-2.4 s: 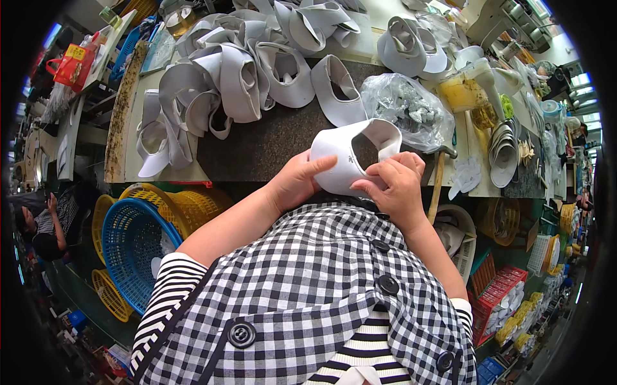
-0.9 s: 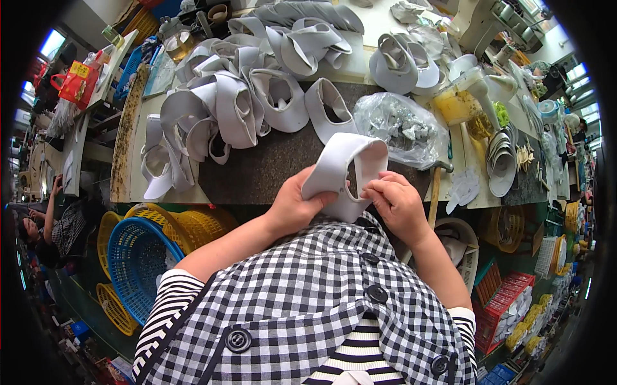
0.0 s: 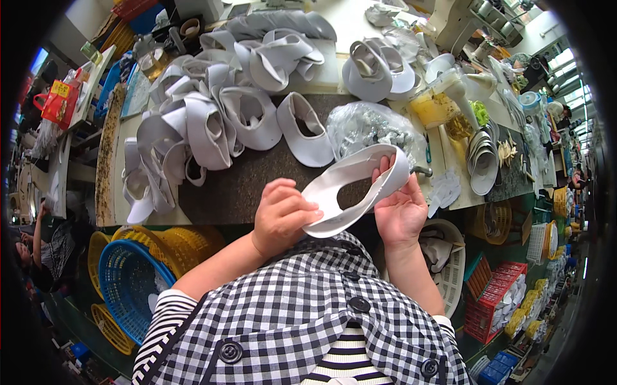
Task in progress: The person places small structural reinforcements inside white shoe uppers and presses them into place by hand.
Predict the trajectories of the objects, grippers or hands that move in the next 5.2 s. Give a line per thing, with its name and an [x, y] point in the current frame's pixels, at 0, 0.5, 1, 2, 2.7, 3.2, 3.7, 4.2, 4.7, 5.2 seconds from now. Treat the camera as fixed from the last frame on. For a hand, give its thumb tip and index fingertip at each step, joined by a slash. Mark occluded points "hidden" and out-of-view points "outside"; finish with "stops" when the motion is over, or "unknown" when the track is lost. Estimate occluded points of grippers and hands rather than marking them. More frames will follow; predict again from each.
white shoe upper: [355, 190] [373, 160] [390, 71] [394, 67] stops
left hand: [315, 217]/[317, 216] [342, 187]/[346, 180] [380, 80]/[377, 83] [346, 185]/[348, 183] [381, 167]/[381, 148] [382, 178]/[385, 158] [382, 183]/[388, 165] [376, 177]/[381, 171] [375, 181]/[378, 175] [362, 146]/[354, 134]
right hand: [415, 176]/[396, 160] [412, 159]/[399, 159] [426, 170]/[420, 174] [376, 149]/[380, 142] [385, 157]/[373, 150] [384, 164]/[373, 165] [386, 168]/[370, 175] [385, 173]/[372, 178] [384, 176]/[376, 180] [394, 167]/[389, 171]

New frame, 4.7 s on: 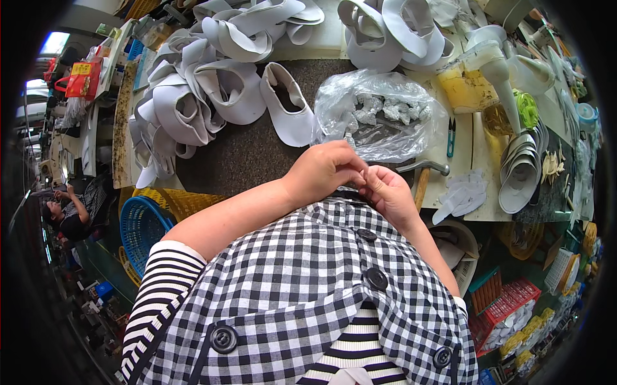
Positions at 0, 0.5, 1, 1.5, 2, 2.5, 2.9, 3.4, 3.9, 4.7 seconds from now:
white shoe upper: [288, 104] [288, 104] [288, 104] [288, 104] [288, 104] [288, 104] [288, 104] [288, 104] [288, 104] [273, 108]
small silver bow ornament: hidden [354, 112] [368, 149] [371, 156] [366, 163] [366, 159] [362, 157] [371, 155] [368, 161] [351, 171]
left hand: [357, 175]/[362, 169] [355, 125]/[349, 109] [366, 135]/[366, 133] [371, 143]/[370, 142] [370, 143]/[366, 147] [366, 139]/[362, 143] [362, 139]/[361, 147] [365, 138]/[367, 134] [363, 150]/[361, 151] [295, 143]/[271, 101]
right hand: [372, 170]/[363, 172] [389, 160]/[382, 163] [378, 156]/[382, 159] [376, 161]/[382, 162] [373, 168]/[377, 158] [376, 160]/[381, 155] [372, 158]/[373, 157] [376, 154]/[365, 154] [367, 162]/[365, 153] [353, 173]/[352, 168]

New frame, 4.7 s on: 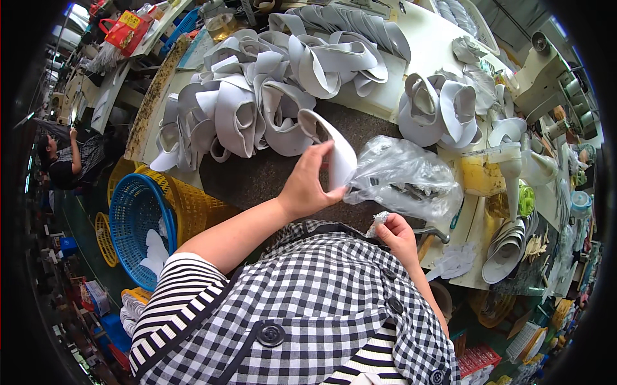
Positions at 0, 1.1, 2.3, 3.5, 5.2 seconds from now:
white shoe upper: [331, 149] [322, 206] [350, 201] [358, 191] [364, 213]
small silver bow ornament: [377, 223] [342, 205] [361, 206] [358, 220] [372, 219]
left hand: [339, 187]/[333, 143] [304, 214]/[313, 207] [342, 210]/[345, 205] [350, 209]/[353, 207] [356, 220]/[358, 217]
right hand: [378, 226]/[377, 222] [341, 208]/[335, 203] [363, 205]/[361, 199] [362, 210]/[356, 207] [372, 219]/[372, 218]

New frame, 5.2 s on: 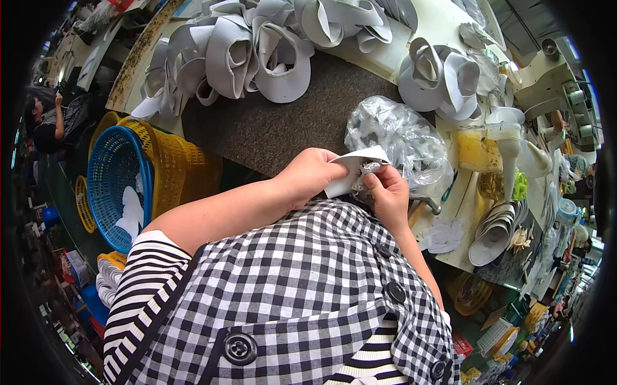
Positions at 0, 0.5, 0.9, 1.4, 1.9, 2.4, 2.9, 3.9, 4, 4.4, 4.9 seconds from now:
white shoe upper: [357, 167] [355, 166] [360, 160] [363, 159] [364, 163] [366, 164] [367, 162] [403, 128] [403, 126] [372, 125] [377, 133]
left hand: [349, 172]/[350, 170] [348, 177]/[347, 172] [352, 175]/[350, 169] [356, 168]/[351, 167] [356, 178]/[354, 170] [355, 179]/[354, 171] [356, 177]/[359, 168] [355, 173]/[390, 159] [347, 172]/[360, 139] [369, 152]/[370, 145] [369, 167]/[369, 152]
right hand: [366, 174]/[366, 174] [363, 173]/[364, 174] [365, 169]/[365, 168] [367, 168]/[366, 164] [364, 171]/[363, 170] [363, 171]/[362, 168] [368, 171]/[367, 164] [417, 153]/[402, 135] [419, 154]/[405, 134] [386, 164]/[384, 150] [388, 168]/[389, 154]

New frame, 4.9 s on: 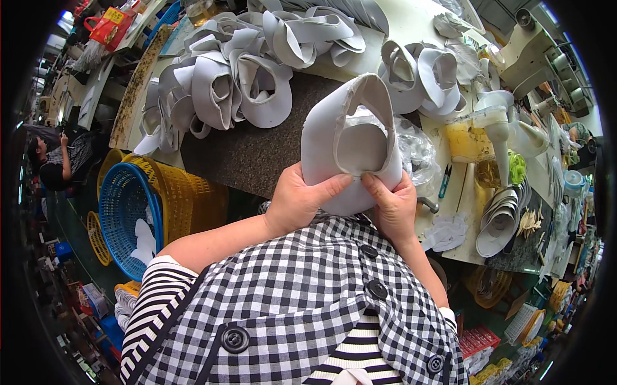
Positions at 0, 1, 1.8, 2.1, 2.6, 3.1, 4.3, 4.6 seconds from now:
white shoe upper: [352, 144] [349, 142] [328, 130] [326, 127] [333, 129] [334, 132] [354, 146] [349, 151]
left hand: [346, 178]/[347, 164] [350, 168]/[352, 158] [349, 158]/[353, 153] [353, 161]/[355, 155] [353, 160]/[354, 152] [350, 160]/[352, 145] [357, 173]/[357, 160] [352, 172]/[353, 163]
right hand: [367, 176]/[369, 162] [368, 166]/[363, 152] [362, 157]/[369, 156] [365, 156]/[372, 157] [370, 158]/[375, 159] [372, 163]/[375, 157] [373, 174]/[374, 160] [368, 176]/[370, 163]

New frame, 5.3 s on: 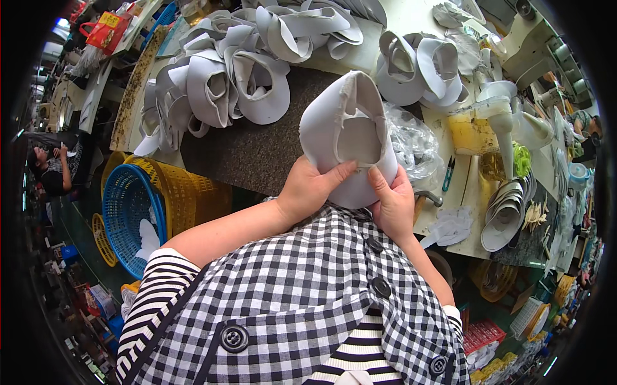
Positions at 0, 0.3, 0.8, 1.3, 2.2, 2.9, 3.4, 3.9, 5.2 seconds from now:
white shoe upper: [349, 141] [351, 141] [333, 136] [292, 142] [298, 141] [298, 141] [293, 138] [313, 160] [338, 164]
wooden-handled hammer: [423, 202] [423, 202] [423, 202] [417, 214] [317, 165] [328, 170] [411, 214] stops
left hand: [359, 168]/[359, 153] [362, 172]/[360, 156] [341, 158]/[341, 148] [285, 161]/[277, 151] [300, 171]/[288, 148] [297, 172]/[281, 150] [310, 161]/[306, 145] [324, 181]/[321, 164] [323, 176]/[322, 174]
right hand: [376, 169]/[373, 155] [378, 168]/[375, 153] [379, 170]/[378, 155] [412, 217]/[425, 209] [334, 176]/[334, 163] [339, 182]/[341, 173] [411, 222]/[419, 211] [353, 188]/[342, 177] [340, 180]/[342, 167]

